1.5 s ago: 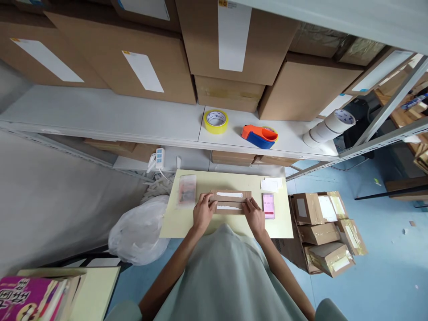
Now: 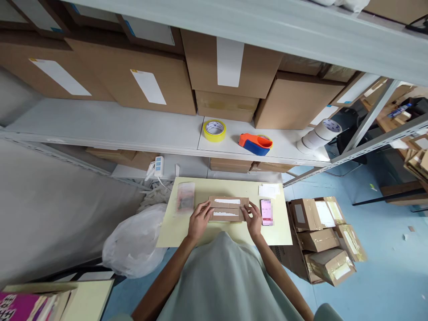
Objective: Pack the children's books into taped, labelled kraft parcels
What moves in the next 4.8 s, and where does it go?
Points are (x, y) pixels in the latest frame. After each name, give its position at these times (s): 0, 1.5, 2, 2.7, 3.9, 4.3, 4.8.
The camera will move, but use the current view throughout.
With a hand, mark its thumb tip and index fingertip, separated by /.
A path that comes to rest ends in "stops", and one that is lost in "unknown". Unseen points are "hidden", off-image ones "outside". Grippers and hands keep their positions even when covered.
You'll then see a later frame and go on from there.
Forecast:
orange and blue tape dispenser: (256, 144) (246, 154) (233, 193) (229, 211) (233, 204) (232, 207) (231, 211)
left hand: (212, 210)/(214, 203) (204, 181)/(208, 176) (196, 200)/(202, 193) (199, 209)/(205, 210) (207, 207)/(210, 208) (207, 207)/(210, 207) (212, 221)/(209, 201)
right hand: (244, 208)/(243, 207) (243, 164)/(249, 155) (227, 207)/(226, 193) (216, 219)/(229, 212) (211, 206)/(229, 208) (210, 209)/(228, 212) (208, 213)/(228, 216)

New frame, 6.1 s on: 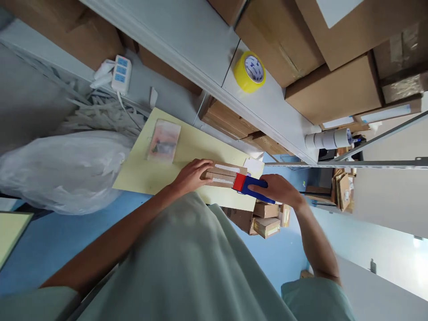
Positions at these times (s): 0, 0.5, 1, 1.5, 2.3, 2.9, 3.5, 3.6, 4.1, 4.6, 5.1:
small kraft cardboard box: (222, 175) (226, 176) (225, 174) (222, 173) (228, 173) (231, 172) (228, 174) (228, 174) (219, 177) (216, 177) (229, 191)
orange and blue tape dispenser: (251, 186) (249, 181) (243, 179) (242, 179) (243, 179) (265, 184) (250, 181) (246, 180) (236, 185) (252, 168) (277, 143)
left hand: (212, 178)/(215, 168) (212, 177)/(214, 164) (214, 173)/(206, 164) (208, 166)/(204, 166) (227, 184)/(234, 162) (227, 183)/(235, 164) (221, 182)/(232, 163) (220, 182)/(233, 163) (212, 185)/(221, 168) (207, 188)/(219, 167) (260, 170)/(281, 143)
right hand: (248, 185)/(262, 191) (247, 180)/(255, 183) (244, 179)/(247, 179) (244, 179)/(246, 179) (246, 179)/(247, 179) (264, 184)/(267, 188) (252, 181)/(253, 180) (248, 181)/(250, 181) (236, 186)/(237, 188) unknown

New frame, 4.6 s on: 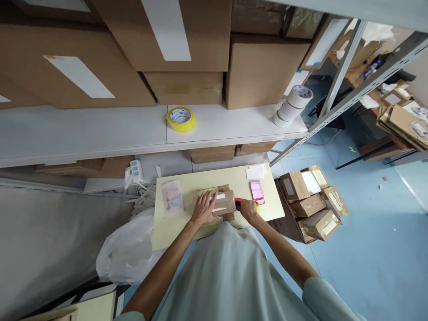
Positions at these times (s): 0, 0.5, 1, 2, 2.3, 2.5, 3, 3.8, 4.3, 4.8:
small kraft cardboard box: (217, 203) (208, 215) (208, 215) (213, 203) (213, 204) (213, 205) (217, 188) (219, 197) stops
orange and blue tape dispenser: (240, 178) (236, 147) (219, 128) (223, 127) stops
left hand: (218, 216)/(217, 193) (230, 180)/(219, 151) (214, 165)/(194, 134) (209, 204)/(199, 209) (196, 206)/(199, 213) (194, 206)/(198, 213) (198, 209)/(198, 204) (203, 201)/(198, 192) (202, 200)/(196, 197) (198, 201)/(195, 204)

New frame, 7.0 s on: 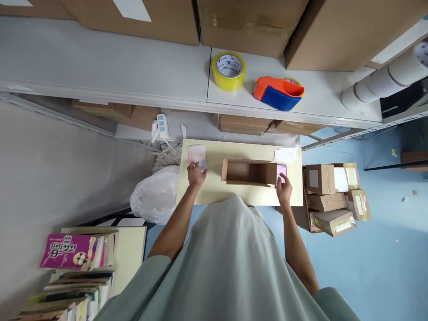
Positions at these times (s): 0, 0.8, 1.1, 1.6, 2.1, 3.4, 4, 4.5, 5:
plastic-wrapped pink book packet: (197, 158) (191, 154) (200, 153) (252, 164) (263, 164) (246, 171) (246, 171) hidden hidden
left hand: (207, 169)/(201, 163) (195, 167)/(196, 166) (198, 167)/(199, 167) (252, 179)/(247, 177) (261, 169)/(269, 157) (223, 177)/(220, 167) (237, 186)/(234, 167) (229, 171)/(226, 152) (225, 173)/(230, 164)
right hand: (279, 176)/(279, 174) (282, 175)/(278, 174) (249, 172)/(246, 170) (258, 174)/(250, 164) (274, 166)/(264, 160) (278, 177)/(275, 177) (254, 186)/(256, 179) (261, 177)/(262, 173) (264, 174)/(265, 168)

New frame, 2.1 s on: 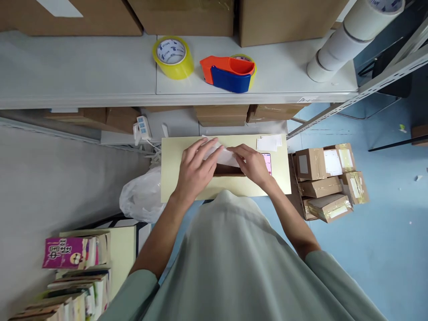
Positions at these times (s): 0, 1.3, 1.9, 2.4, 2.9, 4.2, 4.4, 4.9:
small kraft cardboard box: (227, 169) (227, 169) (222, 163) (221, 163) (223, 164) (221, 168) stops
plastic-wrapped pink book packet: (221, 154) (220, 164) (220, 164) hidden hidden hidden hidden hidden
left hand: (215, 160)/(222, 146) (194, 172)/(190, 162) (213, 180)/(207, 161) (203, 166)/(196, 146) (201, 168)/(204, 158) (201, 170)/(202, 167) stops
right hand: (235, 155)/(226, 150) (251, 167)/(251, 167) (230, 179)/(233, 171) (239, 168)/(239, 165) (242, 165)/(243, 159) (237, 166)/(239, 168) (239, 168)/(238, 169) (241, 166)/(238, 168)

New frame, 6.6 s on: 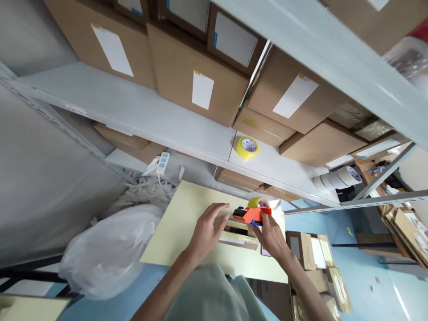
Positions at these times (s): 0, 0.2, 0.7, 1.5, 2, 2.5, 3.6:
small kraft cardboard box: (237, 235) (237, 235) (237, 235) (237, 235) (237, 235) (229, 229) (228, 231)
orange and blue tape dispenser: (253, 214) (247, 225) (236, 236) (243, 272) (259, 250) (242, 233) (240, 234)
left hand: (226, 215)/(230, 207) (223, 226)/(230, 217) (205, 235)/(214, 231) (221, 255)/(222, 260) (214, 232)/(215, 233) (220, 224)/(219, 227) (229, 238)/(232, 226)
right hand: (253, 223)/(255, 213) (246, 233)/(248, 222) (232, 247)/(235, 234) (235, 277)/(253, 275) (247, 254)/(267, 260) (229, 235)/(250, 240) (228, 236)/(248, 239)

